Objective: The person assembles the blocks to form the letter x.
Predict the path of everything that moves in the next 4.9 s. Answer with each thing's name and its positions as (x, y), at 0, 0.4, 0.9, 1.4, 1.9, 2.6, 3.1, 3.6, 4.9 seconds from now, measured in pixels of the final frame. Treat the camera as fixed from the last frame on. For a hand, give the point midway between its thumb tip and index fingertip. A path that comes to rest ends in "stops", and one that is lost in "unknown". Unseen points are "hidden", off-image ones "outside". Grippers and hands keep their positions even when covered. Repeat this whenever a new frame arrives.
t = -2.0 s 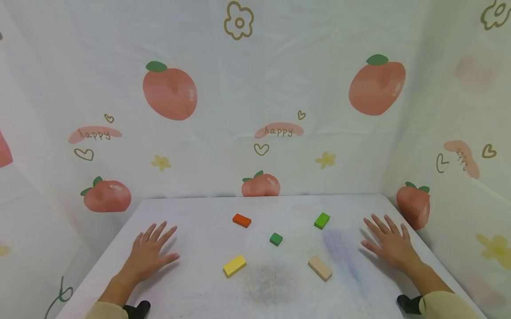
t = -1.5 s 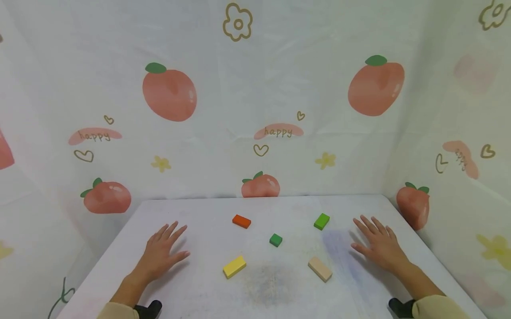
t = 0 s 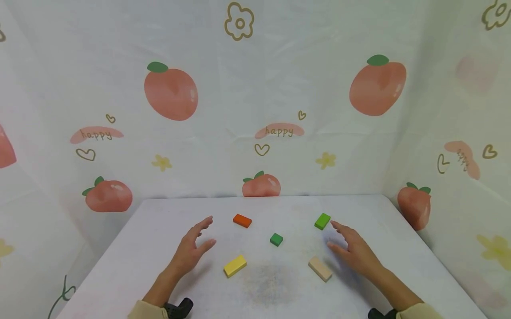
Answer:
natural wood rectangular block: (320, 269) (320, 269) (320, 269) (320, 269) (320, 269) (320, 269) (317, 266) (316, 266) (311, 253)
left hand: (211, 231) (222, 229) (238, 233) (246, 234) (257, 234) (267, 233) (271, 236) (273, 239) (273, 240)
right hand: (329, 235) (326, 234) (320, 241) (316, 249) (314, 258) (312, 264) (313, 269) (313, 269) (308, 255)

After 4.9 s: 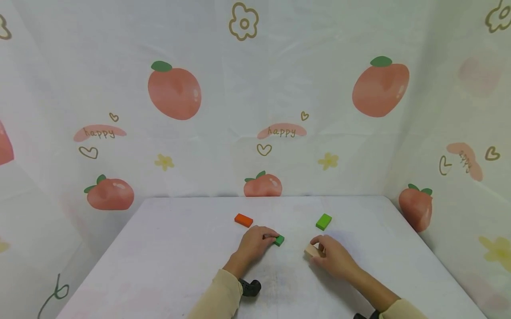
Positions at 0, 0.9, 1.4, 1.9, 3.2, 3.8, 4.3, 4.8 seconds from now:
natural wood rectangular block: (313, 253) (307, 246) (302, 248) (298, 247) (289, 246) stops
right hand: (310, 255) (303, 248) (298, 249) (294, 249) (284, 247) (283, 247) (282, 247) (281, 240)

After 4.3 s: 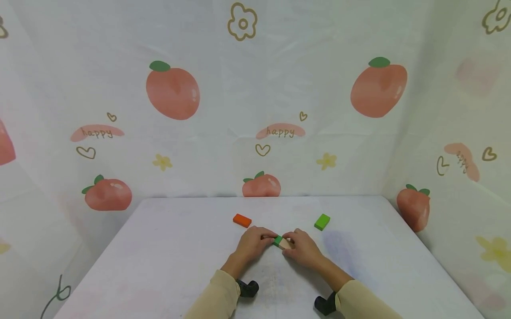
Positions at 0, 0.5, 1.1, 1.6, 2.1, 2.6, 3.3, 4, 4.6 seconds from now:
left hand: (274, 239) (273, 236) (261, 233) (256, 241) (255, 245) (251, 249) (248, 254) (247, 261) (244, 266)

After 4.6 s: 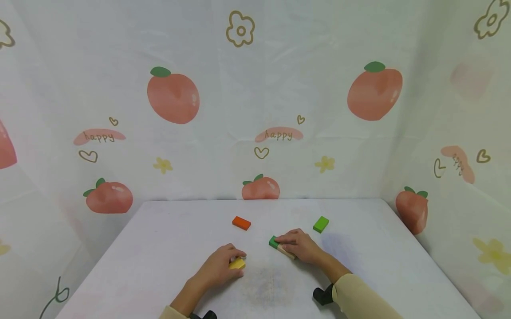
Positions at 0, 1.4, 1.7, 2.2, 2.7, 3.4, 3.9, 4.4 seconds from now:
yellow rectangular block: (237, 264) (239, 262) (239, 261) (243, 257) (246, 251) (253, 249) (259, 248) (265, 248)
left hand: (243, 268) (241, 265) (242, 263) (246, 257) (248, 250) (256, 248) (262, 247) (267, 249)

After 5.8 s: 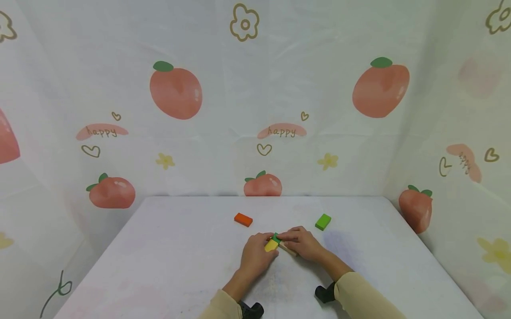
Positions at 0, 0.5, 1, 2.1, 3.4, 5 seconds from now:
left hand: (273, 244) (274, 244) (275, 244) (259, 229) (246, 225) (247, 228)
right hand: (279, 241) (279, 242) (278, 242) (278, 251) (275, 257) (276, 257)

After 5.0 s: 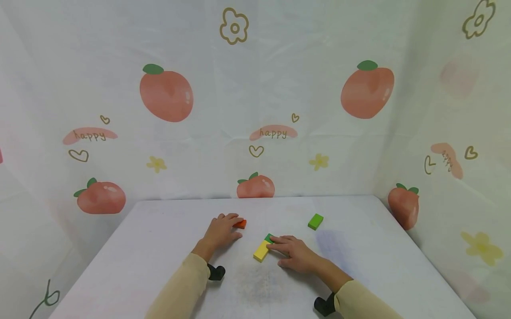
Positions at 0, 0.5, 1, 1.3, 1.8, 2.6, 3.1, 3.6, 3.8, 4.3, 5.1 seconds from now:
red-orange rectangular block: (240, 223) (240, 224) (240, 225) (242, 227) (243, 228) (244, 228) (246, 230) (249, 233) (252, 234) (255, 237) (258, 235)
left hand: (240, 229) (239, 230) (240, 229) (241, 229) (242, 231) (243, 230) (247, 233) (250, 235) (253, 237) (256, 239) (257, 236)

